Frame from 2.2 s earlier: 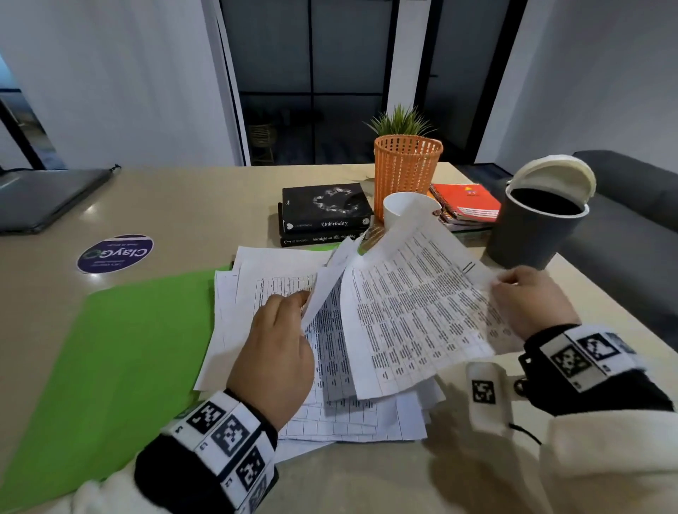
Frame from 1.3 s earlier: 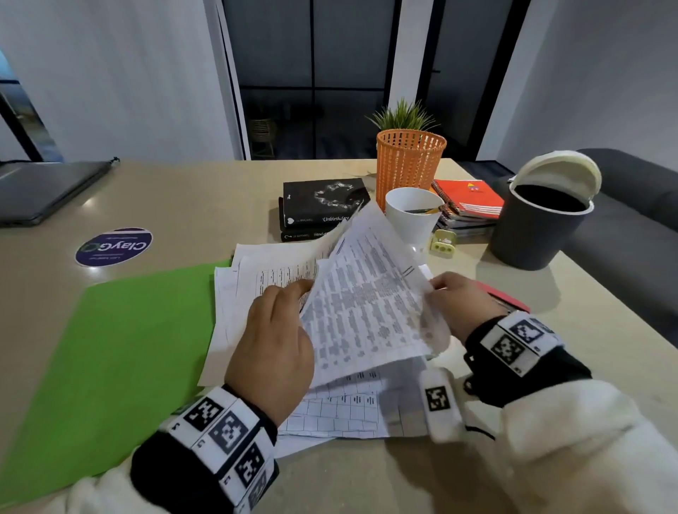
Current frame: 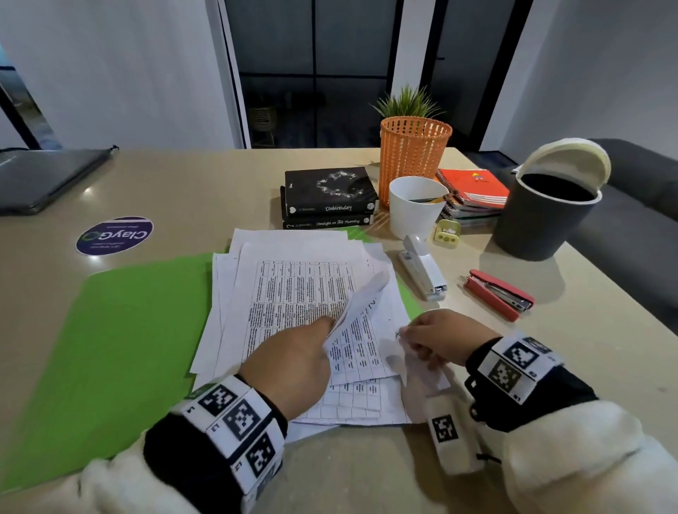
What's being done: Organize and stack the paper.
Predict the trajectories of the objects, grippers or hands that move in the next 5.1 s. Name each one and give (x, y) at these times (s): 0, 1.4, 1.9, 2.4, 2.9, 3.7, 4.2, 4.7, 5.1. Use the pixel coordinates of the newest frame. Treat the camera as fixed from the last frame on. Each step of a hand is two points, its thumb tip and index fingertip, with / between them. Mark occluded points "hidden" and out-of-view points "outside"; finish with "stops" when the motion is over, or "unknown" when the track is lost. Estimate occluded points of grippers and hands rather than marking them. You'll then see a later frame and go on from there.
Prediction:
printed sheet marked 8: hidden (396, 350) (395, 349) (395, 346) (392, 329) (508, 204) (486, 221) (479, 244) (491, 244)
left hand: (326, 338)/(336, 317) (332, 345)/(336, 343) (331, 346)/(332, 349) (329, 344)/(335, 341) (329, 327)/(335, 316) (346, 363)/(355, 355) (361, 405)/(362, 347) (352, 374)/(356, 343) (312, 329)/(357, 267)
right hand: (398, 331)/(409, 349) (415, 357)/(420, 369) (397, 371)/(411, 373) (402, 359)/(416, 340) (410, 319)/(412, 329) (623, 209)/(611, 227) (584, 231)/(578, 237) (574, 249)/(566, 254) (589, 253)/(584, 254)

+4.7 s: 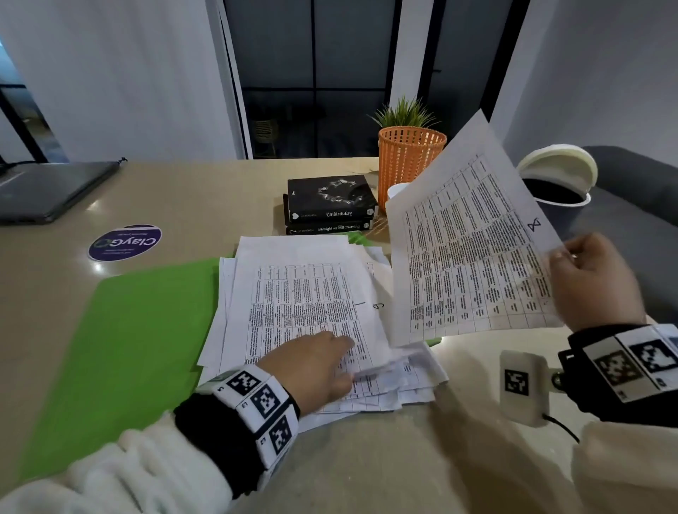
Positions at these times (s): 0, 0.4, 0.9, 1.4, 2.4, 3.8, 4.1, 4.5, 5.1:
left hand: (354, 367)/(357, 339) (315, 324)/(357, 263) (355, 370)/(345, 325) (332, 340)/(340, 323) (359, 387)/(337, 330) (317, 340)/(348, 325) (355, 363)/(336, 345) (333, 318)/(329, 327) (327, 334)/(334, 331)
right hand: (559, 245)/(552, 251) (574, 249)/(570, 250) (565, 251)/(562, 248) (572, 252)/(568, 250) (568, 257)/(565, 255) (562, 259)/(557, 255) (565, 257)/(558, 255) (564, 259)/(558, 255) (560, 261)/(554, 257)

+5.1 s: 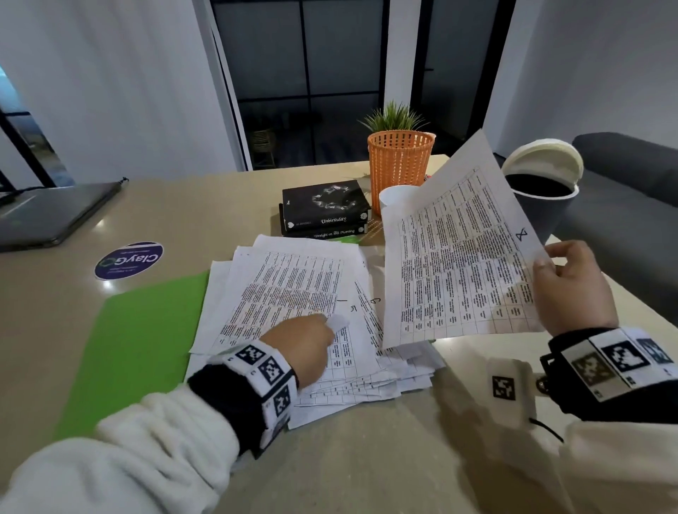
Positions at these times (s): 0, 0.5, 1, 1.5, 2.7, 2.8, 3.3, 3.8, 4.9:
printed sheet marked 8: (462, 254) (462, 257) (465, 252) (485, 249) (471, 254) (472, 252) (448, 267) (353, 311) hidden
left hand: (323, 339)/(331, 336) (365, 381)/(323, 373) (360, 364)/(325, 371) (318, 320)/(320, 312) (344, 349)/(337, 353) (339, 343)/(336, 349) (303, 296)/(285, 316) (291, 263)/(275, 277) (342, 339)/(339, 292)
right hand: (543, 255)/(538, 252) (542, 260)/(536, 254) (548, 258)/(542, 252) (575, 257)/(573, 249) (556, 264)/(551, 258) (559, 263)/(555, 256) (535, 268)/(527, 255) (424, 301)/(409, 286) (437, 339)/(427, 324)

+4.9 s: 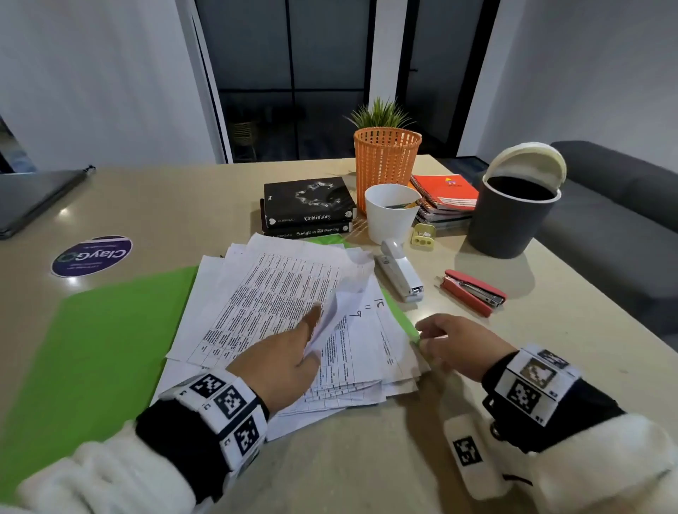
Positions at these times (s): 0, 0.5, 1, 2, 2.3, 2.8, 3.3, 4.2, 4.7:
stack of printed papers: (295, 326) (291, 325) (290, 326) stops
left hand: (326, 344)/(323, 293) (320, 337)/(324, 341) (329, 347)/(320, 352) (332, 367)/(316, 363) (303, 326)/(317, 260) (279, 318)/(296, 257) (285, 313)/(295, 274) (297, 324)/(319, 280) (336, 385)/(346, 315)
right hand: (423, 342)/(413, 326) (395, 352)/(411, 357) (393, 358)/(398, 355) (384, 363)/(365, 348) (391, 358)/(383, 337) (387, 365)/(385, 329) (386, 363)/(382, 331) (357, 340)/(364, 354) (392, 353)/(376, 324)

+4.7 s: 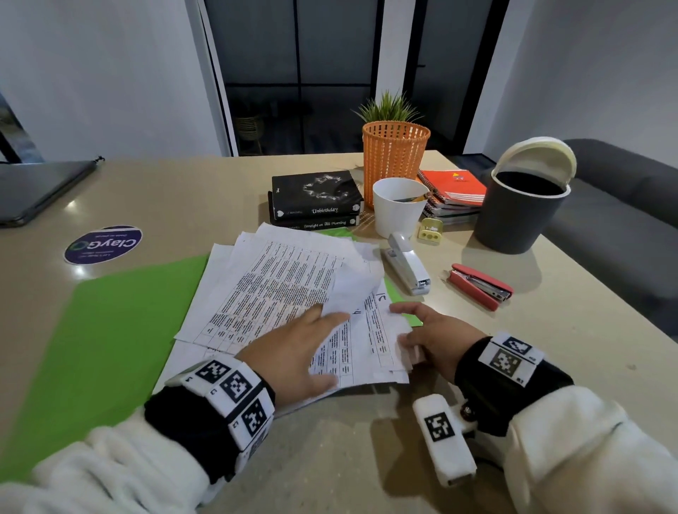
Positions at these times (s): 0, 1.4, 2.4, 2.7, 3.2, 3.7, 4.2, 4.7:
stack of printed papers: (293, 316) (289, 314) (282, 310) (282, 311) (280, 310) (281, 310) (291, 317) (288, 317)
left hand: (344, 373)/(354, 305) (330, 314)/(315, 333) (358, 355)/(349, 318) (357, 363)/(348, 317) (318, 319)/(313, 333) (310, 302)/(312, 310) (329, 305)/(345, 293) (319, 315)/(332, 268)
right hand: (399, 344)/(384, 316) (381, 324)/(378, 336) (357, 310)/(360, 324) (364, 316)/(370, 320) (361, 340)/(371, 344) (403, 350)/(382, 345) (400, 351)/(381, 349) (367, 319)/(369, 344)

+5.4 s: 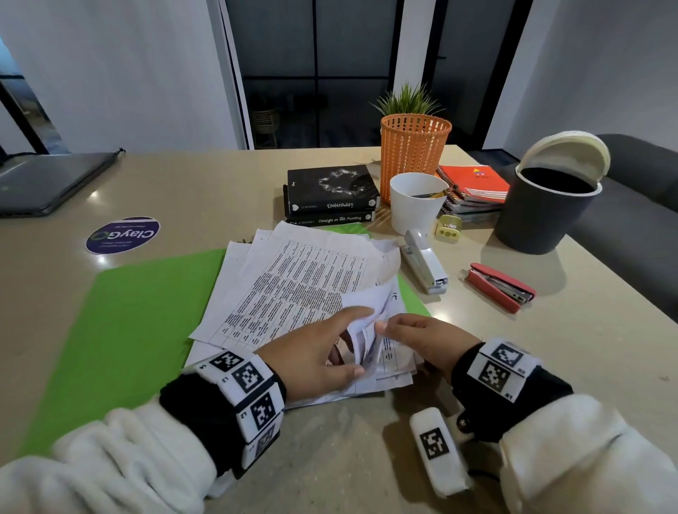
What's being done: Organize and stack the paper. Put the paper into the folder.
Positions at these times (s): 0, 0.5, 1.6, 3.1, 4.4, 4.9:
stack of printed papers: (302, 313) (294, 311) (300, 310) (347, 266) (360, 180) (365, 176)
left hand: (372, 365)/(384, 303) (366, 351)/(361, 335) (350, 332)/(345, 292) (291, 259)/(267, 232) (294, 199)/(263, 167) (297, 155)/(289, 151)
right hand: (371, 323)/(375, 341) (384, 359)/(384, 349) (401, 339)/(370, 300) (429, 293)/(429, 271) (427, 190)/(427, 182) (436, 133)/(430, 146)

